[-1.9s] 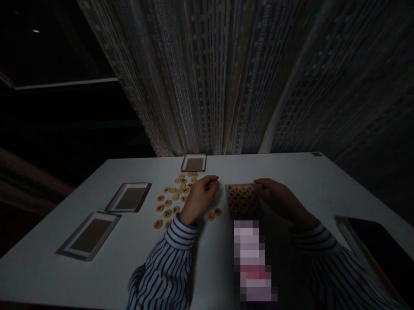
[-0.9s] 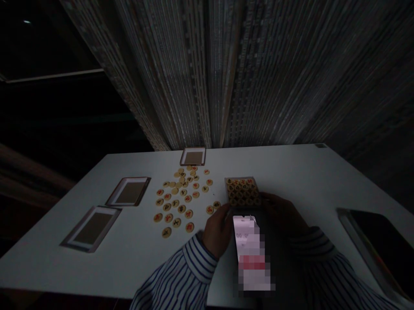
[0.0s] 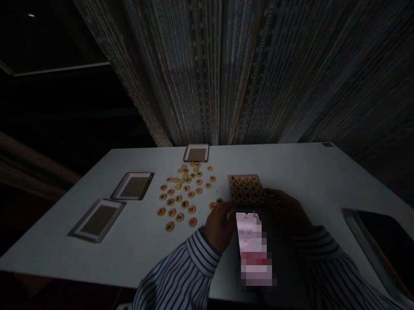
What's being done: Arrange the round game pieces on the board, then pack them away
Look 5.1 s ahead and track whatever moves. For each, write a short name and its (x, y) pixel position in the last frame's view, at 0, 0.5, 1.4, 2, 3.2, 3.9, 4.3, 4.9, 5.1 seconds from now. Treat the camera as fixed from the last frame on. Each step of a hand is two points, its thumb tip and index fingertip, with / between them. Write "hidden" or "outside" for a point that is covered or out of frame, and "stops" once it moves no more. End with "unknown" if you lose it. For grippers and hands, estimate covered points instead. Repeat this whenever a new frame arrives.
round wooden chess piece: hidden hidden hidden hidden hidden (204, 164) (219, 168) (235, 170) (237, 172)
left hand: (233, 214)/(235, 206) (231, 215)/(234, 214) (184, 193)/(186, 186) (176, 180)/(178, 173) (199, 176)/(204, 170) (202, 169)/(206, 159) (218, 172)/(221, 160) (234, 172)/(236, 165) (234, 172)/(235, 169)
right hand: (266, 196)/(261, 191) (269, 195)/(264, 192) (263, 182)/(259, 177) (226, 174)/(223, 171) (215, 172)/(214, 174) (220, 167)/(217, 167) (226, 168)/(224, 170) (240, 170)/(237, 169) (241, 172)/(238, 171)

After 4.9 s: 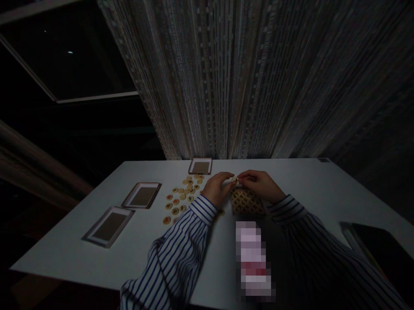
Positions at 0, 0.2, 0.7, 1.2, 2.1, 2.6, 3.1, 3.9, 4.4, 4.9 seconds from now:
left hand: (233, 183)/(235, 177) (234, 183)/(235, 181) (234, 187)/(234, 186) (229, 187)/(231, 186) (230, 194)/(234, 190) stops
right hand: (238, 181)/(236, 180) (239, 183)/(237, 182) (238, 192)/(233, 185) (238, 188)/(235, 183) (243, 190)/(242, 190) stops

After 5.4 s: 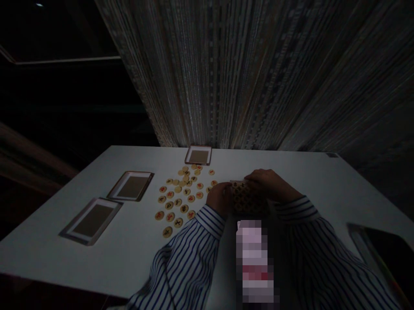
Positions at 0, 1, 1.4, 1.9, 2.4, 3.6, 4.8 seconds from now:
left hand: (227, 189)/(232, 185) (237, 218)/(242, 210) (238, 219)/(243, 210) (238, 219)/(243, 210) (235, 223)/(239, 212) (201, 235)/(207, 228) (179, 228)/(182, 216)
right hand: (248, 182)/(245, 181) (266, 213)/(261, 198) (267, 213)/(260, 200) (267, 213)/(260, 202) (270, 209)/(266, 201) (240, 227)/(233, 214) (201, 227)/(194, 218)

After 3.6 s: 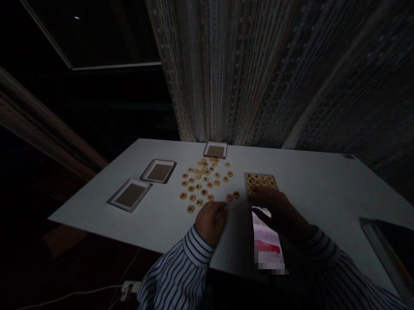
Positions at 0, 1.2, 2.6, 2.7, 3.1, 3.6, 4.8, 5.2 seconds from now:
round wooden chess piece: (200, 203) (200, 203) (217, 190) (223, 187) (252, 172) (275, 159) (272, 158) (271, 161)
left hand: (222, 210)/(226, 205) (200, 207)/(203, 197) (218, 193)/(216, 184) (225, 190)/(223, 181) (254, 177)/(252, 168) (274, 164)/(274, 155) (272, 160)/(269, 160) (269, 162)/(267, 161)
right hand: (255, 208)/(249, 198) (221, 206)/(214, 199) (243, 190)/(238, 181) (247, 187)/(241, 178) (267, 166)/(262, 164) (279, 159)/(274, 163) (275, 161)/(268, 161) (269, 167)/(266, 162)

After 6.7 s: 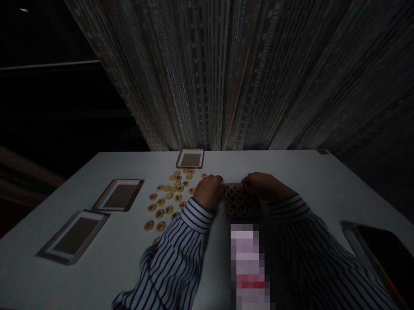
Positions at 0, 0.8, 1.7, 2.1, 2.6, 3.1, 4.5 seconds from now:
left hand: (222, 185)/(221, 182) (222, 186)/(222, 181) (222, 187)/(221, 181) (222, 187)/(221, 181) (222, 187)/(221, 182) (222, 188)/(221, 182) (226, 214)/(228, 206)
right hand: (246, 187)/(245, 188) (246, 186)/(242, 187) (245, 187)/(242, 188) (245, 187)/(242, 188) (238, 188)/(236, 187) (238, 188)/(236, 188) (265, 204)/(258, 195)

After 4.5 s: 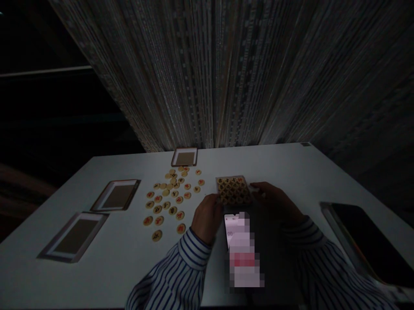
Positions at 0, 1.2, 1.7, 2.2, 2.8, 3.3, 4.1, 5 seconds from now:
round wooden chess piece: hidden hidden hidden hidden hidden hidden (172, 174) (171, 165)
left hand: (219, 204)/(221, 196) (217, 207)/(221, 200) (182, 195)/(186, 188) (162, 182)/(167, 175) (165, 181)/(172, 172) (166, 181)/(172, 171) (165, 179)/(171, 170) (164, 165)/(166, 158)
right hand: (254, 193)/(249, 185) (249, 187)/(246, 184) (226, 180)/(224, 178) (188, 176)/(189, 175) (176, 177)/(178, 177) (175, 177)/(175, 176) (171, 177)/(173, 177) (173, 168)/(172, 163)

